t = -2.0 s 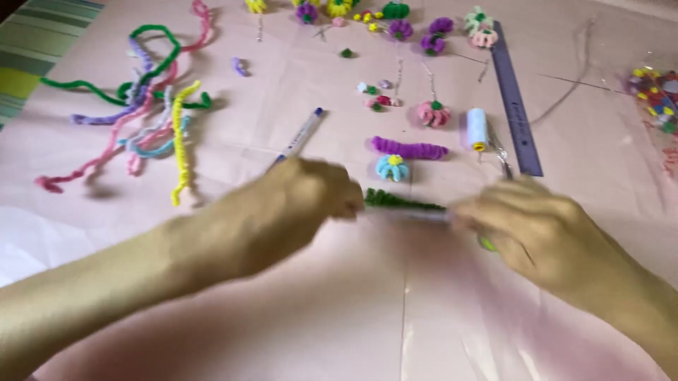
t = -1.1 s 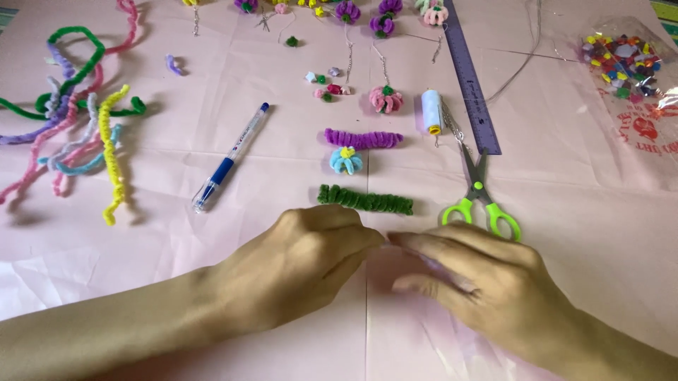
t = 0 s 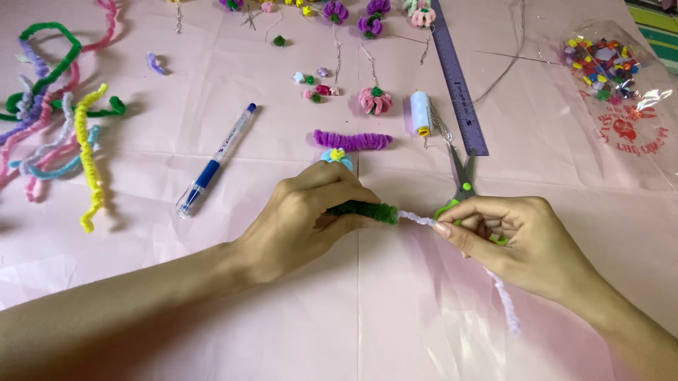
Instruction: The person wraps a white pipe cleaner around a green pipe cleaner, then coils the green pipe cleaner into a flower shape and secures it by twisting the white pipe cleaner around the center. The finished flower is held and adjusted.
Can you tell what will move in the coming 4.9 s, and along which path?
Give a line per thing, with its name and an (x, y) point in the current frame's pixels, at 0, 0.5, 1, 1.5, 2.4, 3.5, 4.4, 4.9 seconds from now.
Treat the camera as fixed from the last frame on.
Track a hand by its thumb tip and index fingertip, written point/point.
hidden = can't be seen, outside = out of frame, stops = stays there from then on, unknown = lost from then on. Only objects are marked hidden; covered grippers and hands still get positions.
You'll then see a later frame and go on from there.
coiled green pipe cleaner: (358, 210) (355, 216) (356, 230) (334, 216) (337, 228) (329, 225) (325, 216) (328, 228)
white pipe cleaner: (429, 222) (418, 232) (468, 283) (421, 214) (413, 229) (394, 230) (398, 223) (417, 244)
left hand: (371, 218)/(381, 203) (371, 224)/(378, 211) (358, 250)/(371, 197) (330, 228)/(336, 207) (349, 246)/(344, 222) (345, 245)/(352, 217) (344, 240)/(350, 204) (347, 249)/(355, 216)
right hand: (441, 235)/(434, 231) (430, 242)/(429, 236) (412, 239)/(406, 225) (415, 241)/(410, 197) (423, 250)/(418, 236) (400, 235)/(399, 235) (398, 235)/(398, 233) (386, 251)/(389, 249)

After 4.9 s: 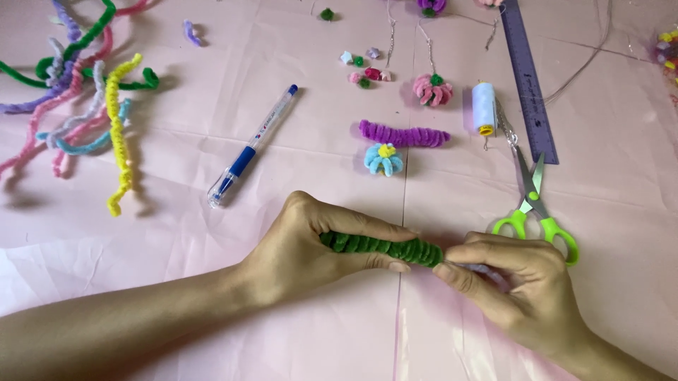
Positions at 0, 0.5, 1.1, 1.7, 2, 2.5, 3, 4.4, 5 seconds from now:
coiled green pipe cleaner: (381, 247) (386, 219) (398, 209) (405, 228) (409, 233) (404, 243) (398, 223) (419, 234) (434, 255)
white pipe cleaner: (477, 269) (453, 233) (402, 220) (362, 210) (365, 203) (365, 188) (353, 175) (502, 255) (513, 231)
left hand: (399, 271)/(410, 232) (395, 254)/(407, 195) (387, 223)/(397, 208) (396, 247)/(411, 229) (397, 249)/(413, 235) (377, 202)/(396, 182) (367, 191)/(373, 175) (363, 196)/(346, 200) (389, 241)/(370, 230)
right hand: (438, 272)/(441, 269) (461, 245)/(460, 240) (442, 261)/(441, 252) (440, 267)/(451, 255) (439, 276)/(477, 259) (429, 290)/(451, 260) (441, 260)/(441, 251) (445, 264)/(456, 224) (479, 252)/(480, 237)

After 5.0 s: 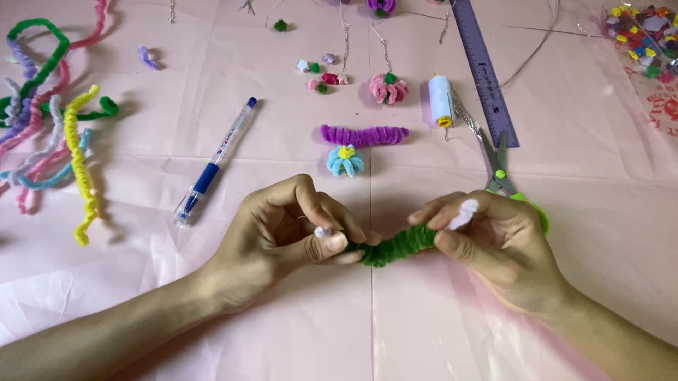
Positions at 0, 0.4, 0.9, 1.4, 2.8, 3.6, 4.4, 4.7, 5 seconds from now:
coiled green pipe cleaner: (390, 250) (378, 224) (387, 242) (430, 264) (402, 234) (383, 283) (354, 289) (350, 286) (357, 273)
white pipe cleaner: (460, 218) (468, 211) (469, 248) (521, 255) (480, 192) (460, 216) (347, 241) (338, 232) (360, 243)
left hand: (341, 241)/(320, 233) (325, 211)/(352, 191) (336, 222)/(372, 198) (360, 261)/(361, 246) (329, 210)/(335, 200) (336, 226)/(338, 234) (349, 247)/(318, 214) (353, 235)/(320, 221) (355, 271)/(352, 228)
right hand: (438, 241)/(437, 227) (440, 225)/(447, 218) (407, 283)/(401, 242) (399, 290)/(393, 244) (466, 222)/(451, 192) (456, 241)/(451, 239) (363, 267)/(353, 249) (361, 251)/(349, 244) (374, 235)/(370, 239)

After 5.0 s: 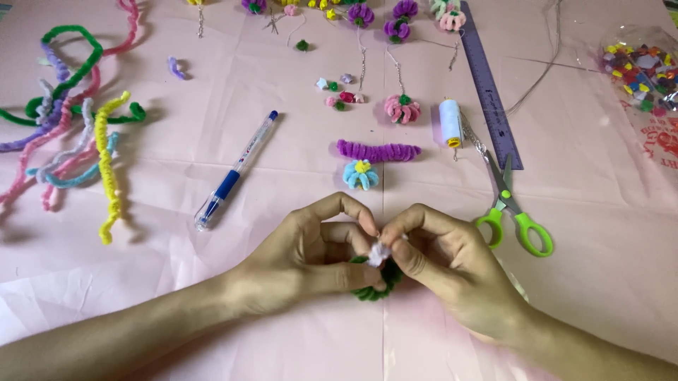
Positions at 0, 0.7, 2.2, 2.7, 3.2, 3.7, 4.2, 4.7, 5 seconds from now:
coiled green pipe cleaner: (375, 282) (383, 274) (384, 229) (383, 220) (376, 244) (372, 249) (374, 249) (376, 231) (373, 242)
white pipe cleaner: (378, 253) (381, 249) (377, 236) (377, 231) (371, 246) (370, 251) (373, 255) (363, 240) (367, 252)
left hand: (375, 278)/(372, 238) (374, 252)/(386, 230) (332, 237)/(334, 243) (350, 237)/(344, 236) (347, 273)/(381, 197) (337, 269)/(369, 190) (343, 256)/(376, 239) (346, 250)/(369, 229) (354, 262)/(389, 223)
right hand: (391, 246)/(386, 249) (401, 258)/(398, 241) (407, 245)/(412, 251) (405, 237)/(412, 232) (382, 249)/(386, 234) (390, 253)/(383, 246) (390, 251)/(390, 252) (395, 238)/(405, 245) (385, 250)/(394, 256)

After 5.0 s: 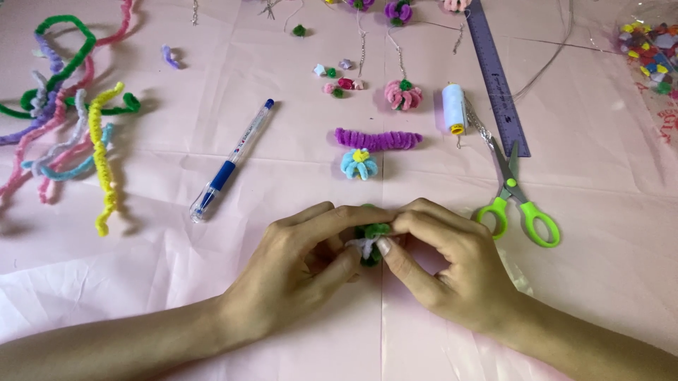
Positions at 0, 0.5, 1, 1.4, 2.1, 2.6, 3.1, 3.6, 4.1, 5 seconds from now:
coiled green pipe cleaner: (372, 235) (370, 241) (368, 239) (368, 224) (367, 225) (371, 225) (380, 211) (372, 221) (365, 217) (371, 215)
white pipe cleaner: (366, 246) (364, 249) (349, 246) (355, 238) (366, 226) (356, 230) (362, 219) (363, 219) (364, 218) (371, 217)
left hand: (352, 255)/(388, 215) (347, 254)/(388, 203) (347, 252)/(385, 218) (342, 242)/(378, 209) (351, 236)/(374, 202) (353, 236)/(360, 212) (362, 235)/(358, 215) (359, 230)/(344, 254) (356, 226)/(357, 230) (356, 220)/(351, 234)
right hand: (383, 243)/(394, 250) (394, 249)/(407, 259) (394, 249)/(377, 232) (399, 234)/(405, 240) (386, 234)/(436, 245) (370, 249)/(375, 211) (393, 228)/(403, 208) (385, 232)/(383, 213) (366, 255)/(389, 196) (390, 231)/(399, 198)

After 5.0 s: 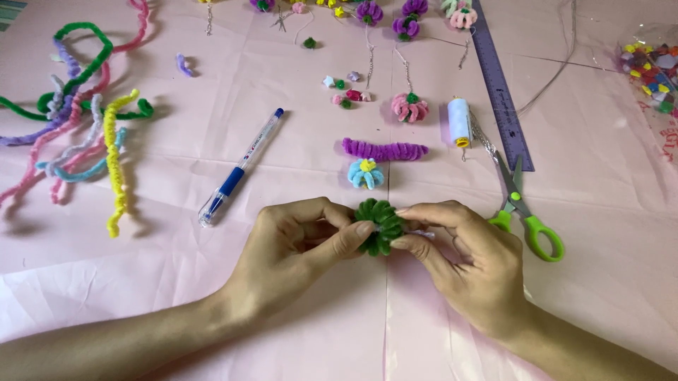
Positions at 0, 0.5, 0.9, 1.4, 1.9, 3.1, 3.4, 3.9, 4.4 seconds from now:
coiled green pipe cleaner: (378, 226) (377, 235) (382, 219) (378, 230) (389, 234) (380, 242) (371, 247) (376, 248) (381, 243)
white pipe cleaner: (378, 229) (376, 234) (375, 221) (366, 229) (378, 235) (380, 237) (370, 244) (373, 248) (381, 236)
left hand: (364, 231)/(358, 244) (365, 234)/(359, 249) (359, 231)/(369, 234) (355, 230)/(345, 250) (363, 241)/(367, 245) (370, 254)/(374, 241) (351, 249)/(362, 248) (354, 252)/(361, 251) (366, 249)/(374, 249)
right hand: (397, 243)/(406, 210) (399, 236)/(397, 229) (405, 230)/(417, 213) (401, 228)/(399, 222) (404, 238)/(398, 233) (394, 236)/(399, 232) (388, 247)/(390, 237) (402, 246)/(400, 239) (401, 235)/(402, 230)

